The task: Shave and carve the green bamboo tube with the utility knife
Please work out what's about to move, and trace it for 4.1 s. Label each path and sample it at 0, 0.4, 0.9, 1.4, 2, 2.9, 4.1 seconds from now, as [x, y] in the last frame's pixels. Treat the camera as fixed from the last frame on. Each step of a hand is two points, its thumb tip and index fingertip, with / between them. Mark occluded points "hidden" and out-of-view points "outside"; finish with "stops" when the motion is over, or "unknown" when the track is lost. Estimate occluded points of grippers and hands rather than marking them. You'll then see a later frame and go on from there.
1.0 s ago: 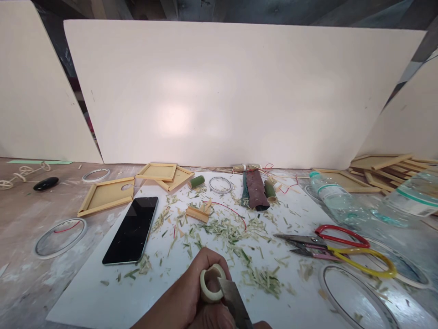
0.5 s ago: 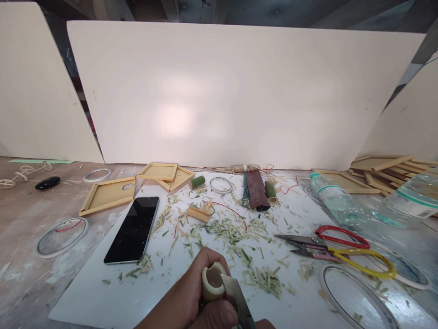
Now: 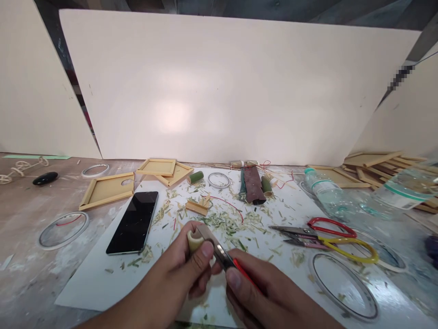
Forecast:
short pale bamboo tube: [196, 242] [199, 221] [203, 232] [205, 238] [205, 245] [204, 242] [206, 257]
red and black utility knife: [233, 267] [239, 265] [239, 271] [244, 289] [244, 271] [242, 271] [251, 295]
left hand: [215, 235]/[211, 255] [217, 213]/[212, 230] [227, 232]/[214, 242] [230, 242]/[213, 240] [232, 250]/[222, 247] [228, 243]/[216, 250] [228, 263]/[227, 254]
right hand: [222, 267]/[219, 298] [222, 242]/[223, 261] [223, 247]/[229, 267] [223, 255]/[229, 278] [230, 268]/[234, 285] [225, 268]/[235, 291] [237, 297]/[239, 322]

